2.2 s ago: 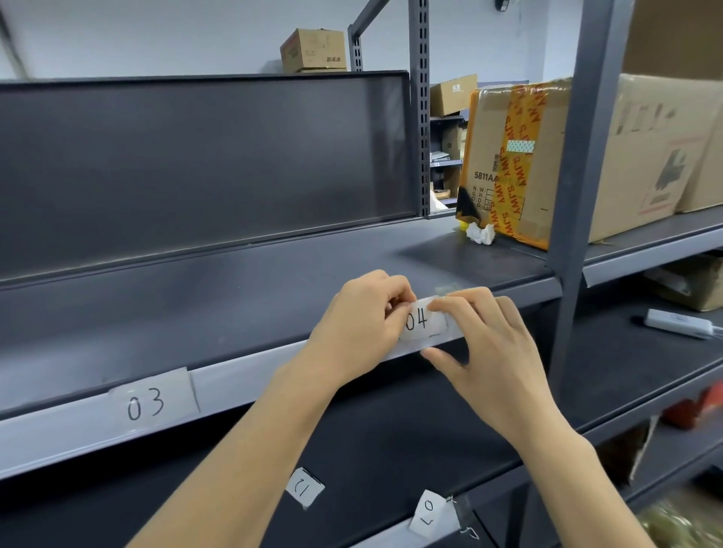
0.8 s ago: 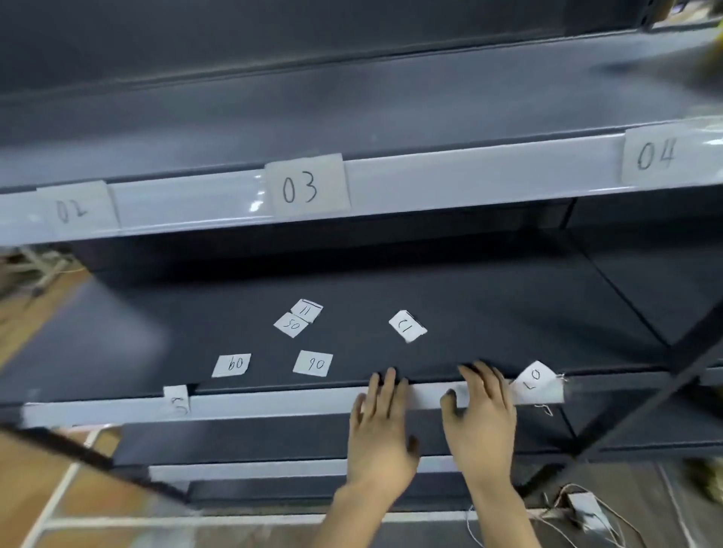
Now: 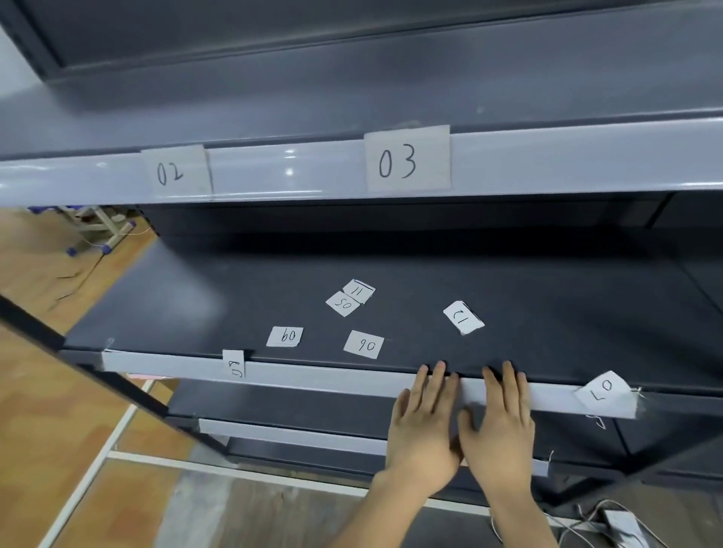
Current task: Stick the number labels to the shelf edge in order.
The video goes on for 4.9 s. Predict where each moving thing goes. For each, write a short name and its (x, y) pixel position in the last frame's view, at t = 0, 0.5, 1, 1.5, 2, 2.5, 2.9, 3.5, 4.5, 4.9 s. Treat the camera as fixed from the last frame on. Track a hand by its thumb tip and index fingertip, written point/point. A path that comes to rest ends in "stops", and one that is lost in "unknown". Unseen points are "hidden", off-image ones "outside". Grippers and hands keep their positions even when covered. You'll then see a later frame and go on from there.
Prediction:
white paper label 05: (342, 304) (342, 304) (331, 332) (324, 349) (325, 354) (316, 362) (279, 364) (262, 369) (272, 369) (270, 362)
white paper label 09: (285, 337) (285, 337) (285, 337) (285, 337) (285, 337) (285, 337) (285, 337) (292, 334) (312, 319) (311, 317)
left hand: (456, 424)/(451, 367) (396, 418)/(388, 370) (300, 364)/(315, 355) (306, 373)/(314, 356) (315, 378)/(311, 356) (318, 386)/(307, 356) (272, 364)/(271, 370) (252, 369)/(252, 378) (263, 369)/(263, 377) (261, 362)/(261, 370)
right hand: (466, 413)/(485, 373) (372, 360)/(367, 344) (341, 321)/(336, 302) (323, 343)/(326, 332) (321, 361)/(325, 345) (330, 371)/(309, 357) (293, 359)/(285, 343) (291, 334)/(290, 320) (300, 322)/(304, 329) (323, 325)/(325, 340)

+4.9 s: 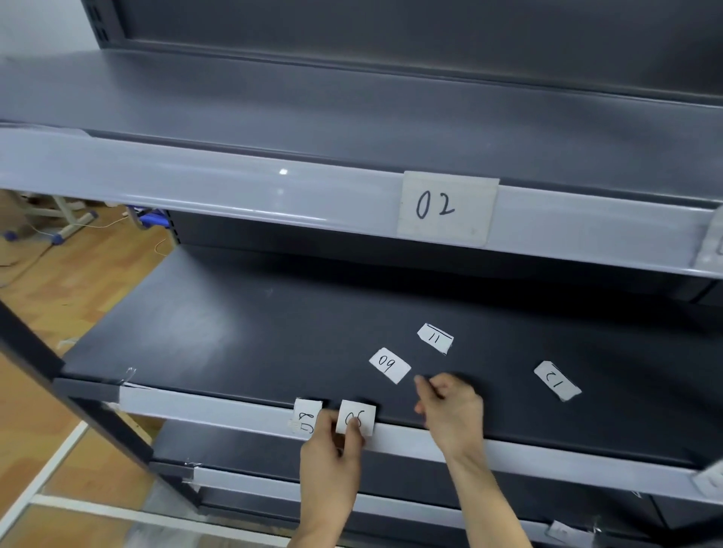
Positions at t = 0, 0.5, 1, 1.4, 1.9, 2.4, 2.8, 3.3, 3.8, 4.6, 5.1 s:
white paper label 05: (356, 418) (373, 423) (372, 428) (368, 437) (354, 448) (457, 452) (516, 453) (482, 474) (326, 401) (162, 391) (144, 377)
white paper label 06: (462, 403) (462, 402) (456, 386) (441, 395) (395, 452) (475, 484) (542, 482) (509, 507) (289, 457) hidden hidden
left hand: (353, 420)/(355, 430) (370, 423)/(373, 433) (370, 429)/(372, 439) (365, 438)/(368, 445) (347, 452)/(363, 451) (457, 463)/(471, 459) (519, 468)/(532, 463) (483, 493)/(495, 483) (267, 439)/(281, 397) (121, 441)/(124, 378) (113, 445)/(126, 389)
right hand: (419, 378)/(423, 397) (467, 408)/(457, 384) (459, 395)/(469, 376) (449, 397)/(446, 389) (404, 452)/(393, 437) (479, 474)/(470, 458) (550, 451)/(546, 464) (502, 470)/(504, 475) (335, 403)/(328, 394) (167, 399)/(145, 382) (148, 382)/(132, 381)

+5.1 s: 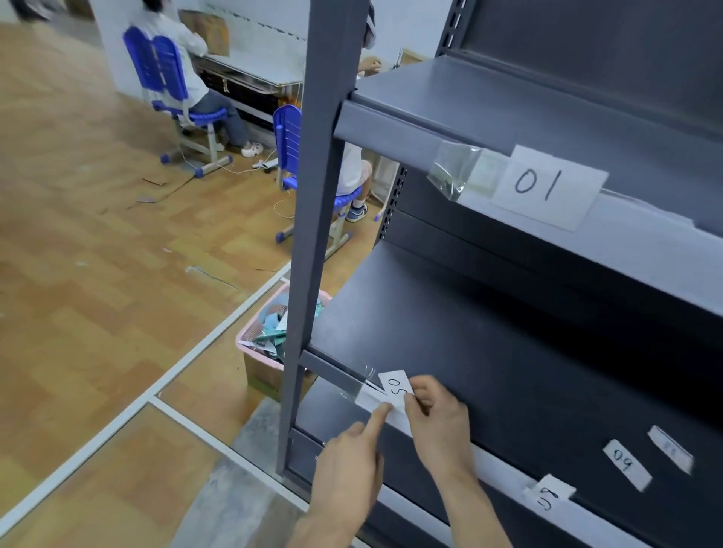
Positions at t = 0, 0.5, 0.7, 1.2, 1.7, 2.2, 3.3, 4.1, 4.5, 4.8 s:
white paper label 05: (395, 386) (375, 397) stops
white paper label 06: hidden hidden hidden (397, 473) (410, 454) (471, 491) (667, 531) (656, 541) (654, 544) (652, 545)
left hand: (368, 445)/(385, 395) (363, 451)/(385, 394) (366, 450)/(384, 393) (376, 437)/(391, 394) (383, 428)/(396, 410) (427, 455)/(450, 453) (553, 490)/(560, 470) (550, 489)/(560, 488) (551, 487)/(560, 484) (554, 485)/(570, 488)
right hand: (409, 397)/(401, 393) (396, 402)/(392, 399) (399, 401)/(389, 400) (410, 404)/(387, 395) (404, 471)/(414, 420) (440, 499)/(450, 461) (634, 531)/(633, 522) (631, 536)/(623, 523) (628, 538)/(626, 534) (630, 543)/(621, 530)

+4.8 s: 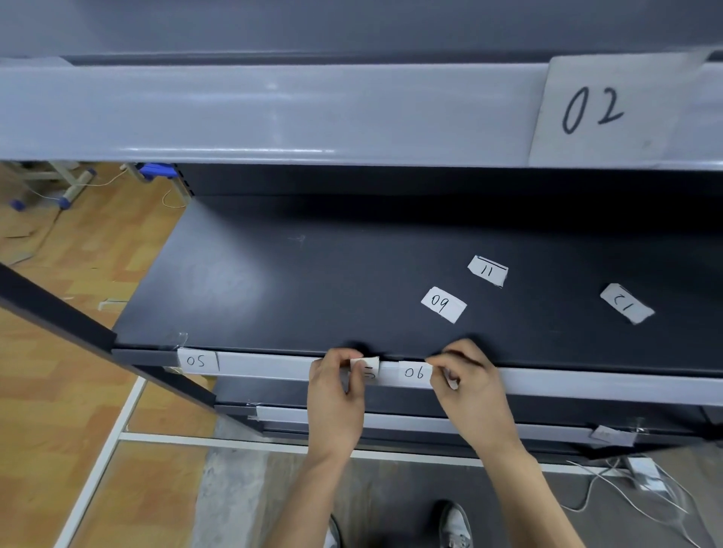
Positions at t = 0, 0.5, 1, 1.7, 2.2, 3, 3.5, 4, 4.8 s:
white paper label 06: (416, 373) (456, 376) stops
white paper label 07: hidden hidden outside outside outside outside outside outside (661, 373)
white paper label 08: (366, 368) (362, 352) (439, 381) (671, 376) (639, 354) (579, 363) (609, 393) (690, 406) (661, 415)
left hand: (357, 358)/(364, 355) (343, 352)/(349, 352) (430, 363)/(440, 359) (611, 382)/(626, 376) (619, 397)/(634, 395) (565, 375)/(572, 373) (598, 387)/(604, 402) (674, 397)/(700, 412) (655, 401)/(638, 408)
right hand: (441, 370)/(429, 364) (442, 374)/(427, 351) (458, 373)/(463, 342) (695, 387)/(704, 383) (661, 366)/(652, 342) (595, 363)/(589, 345) (677, 356)/(670, 342) outside (660, 372)/(650, 353)

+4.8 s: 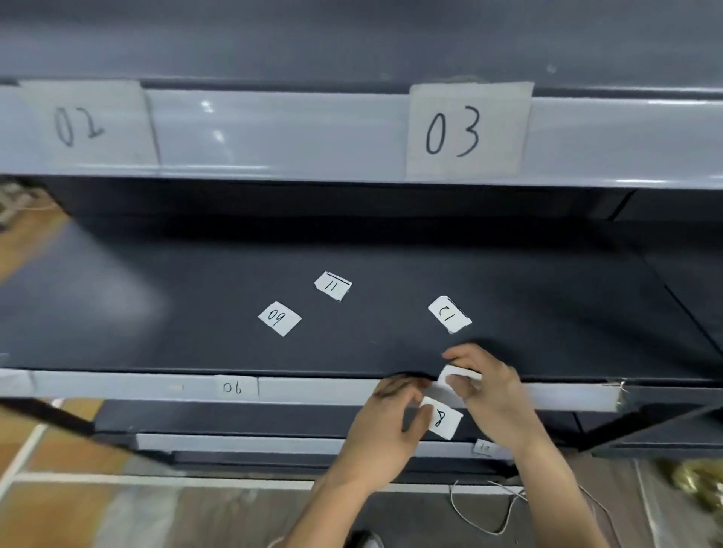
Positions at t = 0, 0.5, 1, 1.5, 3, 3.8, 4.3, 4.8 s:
white paper label 07: (458, 379) (422, 383) (411, 393) (407, 392) (398, 393) stops
white paper label 08: (441, 418) (413, 425) (408, 430) (408, 429) (484, 401) (590, 375) (582, 374) (585, 370)
left hand: (430, 404)/(419, 413) (404, 414)/(396, 420) (397, 418)/(393, 423) (400, 416)/(393, 424) (468, 404)/(474, 405) (572, 374)/(583, 373) (566, 373)/(575, 373) (568, 369)/(577, 369)
right hand: (455, 378)/(444, 359) (432, 383)/(409, 372) (426, 386)/(408, 380) (428, 389)/(403, 380) (592, 381)/(606, 400) (592, 386)/(607, 390) (586, 384)/(603, 383) (587, 385)/(593, 389)

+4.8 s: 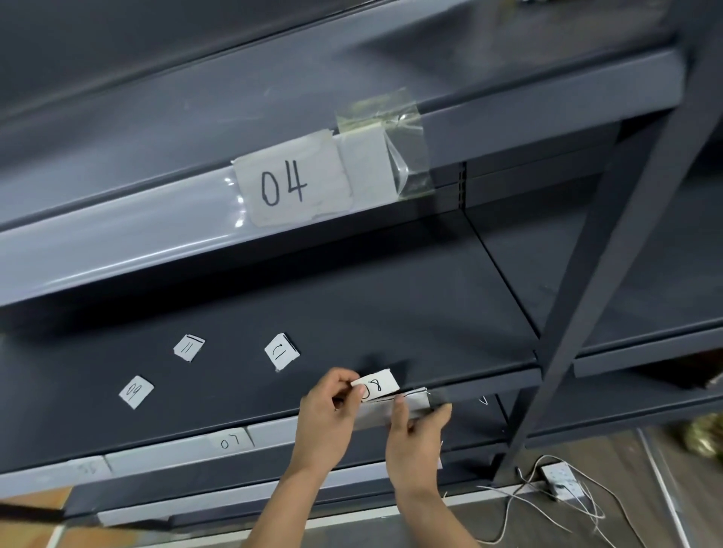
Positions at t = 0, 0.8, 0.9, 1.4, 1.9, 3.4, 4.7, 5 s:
white paper label 08: (375, 385) (381, 391) (380, 389) (379, 388) (383, 392) (386, 406) (383, 408) (393, 409)
left hand: (361, 387)/(363, 387) (367, 391)/(370, 389) (368, 389)/(370, 385) (367, 388)/(370, 385) (369, 395)/(373, 390) (369, 402)/(382, 387) (374, 439)/(383, 390) (367, 447)/(380, 396)
right hand: (399, 396)/(420, 395) (407, 389)/(423, 385) (408, 391)/(423, 388) (408, 400)/(421, 396) (407, 396)/(419, 394) (405, 394)/(418, 398) (397, 387)/(419, 400) (433, 379)/(460, 382)

